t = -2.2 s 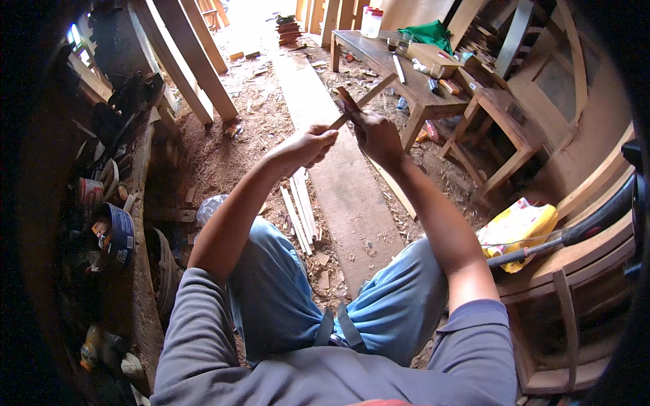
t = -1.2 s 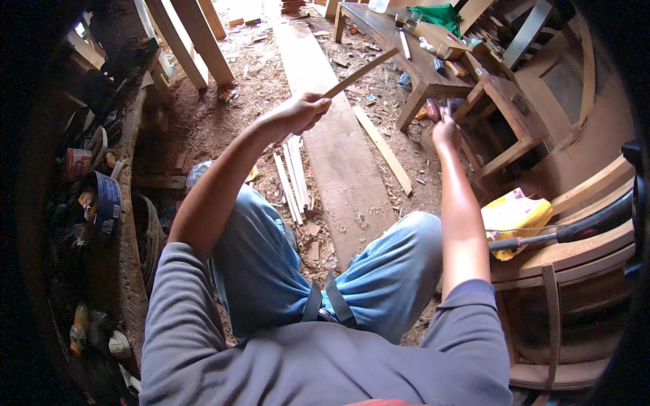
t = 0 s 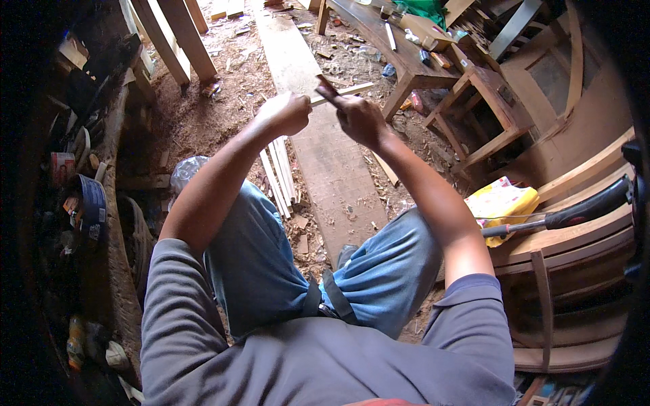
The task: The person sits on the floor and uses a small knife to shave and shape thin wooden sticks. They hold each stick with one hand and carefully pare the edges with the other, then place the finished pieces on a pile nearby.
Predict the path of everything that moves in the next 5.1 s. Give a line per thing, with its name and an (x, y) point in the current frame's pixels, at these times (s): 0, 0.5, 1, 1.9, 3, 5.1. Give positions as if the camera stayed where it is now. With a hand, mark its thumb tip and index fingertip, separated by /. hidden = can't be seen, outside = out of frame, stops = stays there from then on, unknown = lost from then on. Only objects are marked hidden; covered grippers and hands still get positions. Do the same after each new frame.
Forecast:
small knife: (328, 90) (364, 87) (388, 96) (361, 119) (341, 121) (351, 111)
thin wooden stick: (335, 94) (316, 106) (320, 112) (325, 126) (323, 133) (321, 118)
left hand: (306, 112)/(298, 114) (285, 119)/(283, 121) (289, 123)/(283, 124) (294, 131)/(286, 132) (301, 141)/(297, 143) (302, 125)/(294, 128)
right hand: (344, 109)/(325, 90) (370, 100)/(357, 82) (389, 110)/(381, 95) (362, 131)/(352, 117) (347, 133)/(333, 125) (358, 123)/(344, 110)

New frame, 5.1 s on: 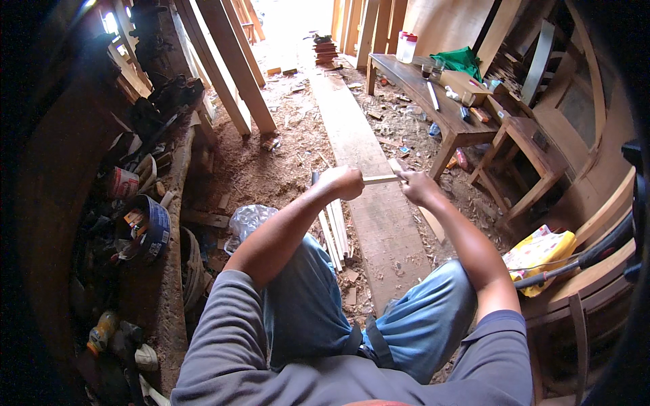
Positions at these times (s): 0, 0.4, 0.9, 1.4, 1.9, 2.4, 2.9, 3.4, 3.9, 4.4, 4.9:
small knife: (400, 174) (403, 176) (398, 172) (385, 178) (384, 171) (449, 198) (443, 209) (445, 212) (443, 212) stops
thin wooden stick: (374, 180) (375, 182) (373, 182) (370, 187) (366, 181) (304, 139) (255, 276) (260, 281) (259, 282) (256, 274) (261, 267)
left hand: (357, 186)/(350, 188) (357, 189)/(349, 189) (358, 187)/(350, 189) (351, 191)/(347, 192) (346, 185)/(344, 186) (293, 157)/(291, 163) (262, 294)/(258, 295) (262, 298)/(260, 299) (261, 292)/(259, 295) (265, 286)/(260, 289) (275, 289)/(254, 276)
right hand: (406, 185)/(394, 172) (407, 187)/(396, 174) (405, 190)/(393, 177) (392, 192)/(379, 181) (394, 187)/(380, 174) (453, 208)/(450, 206) (448, 214)/(446, 216) (448, 215)/(443, 216) (447, 218)/(440, 217) stops

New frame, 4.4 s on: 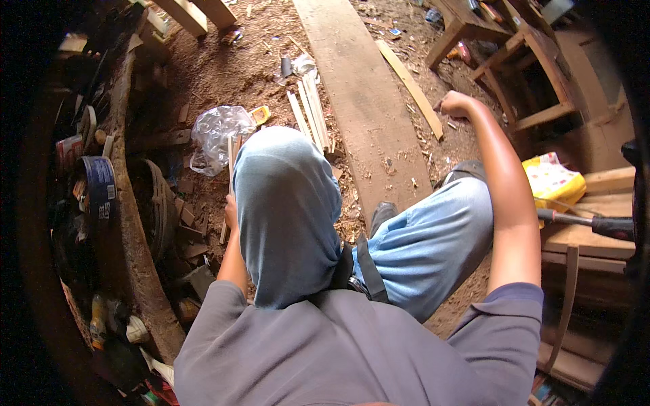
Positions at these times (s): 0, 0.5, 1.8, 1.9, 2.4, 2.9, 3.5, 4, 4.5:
left hand: (241, 196)/(236, 201) (253, 196)/(229, 186) (269, 197)/(232, 185) (270, 197)/(232, 184) (275, 196)/(236, 180) (278, 193)/(240, 178) (282, 192)/(246, 178) stops

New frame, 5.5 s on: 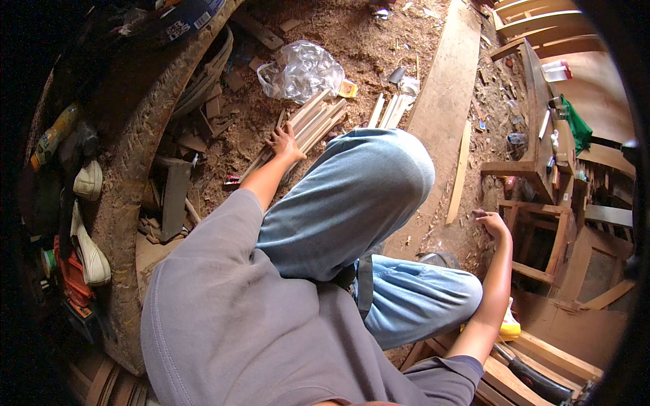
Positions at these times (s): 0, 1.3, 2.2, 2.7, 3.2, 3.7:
left hand: (305, 157)/(285, 120) (307, 163)/(290, 126) (305, 163)/(288, 127) (302, 164)/(287, 129) (300, 157)/(286, 129) (292, 152)/(274, 116)

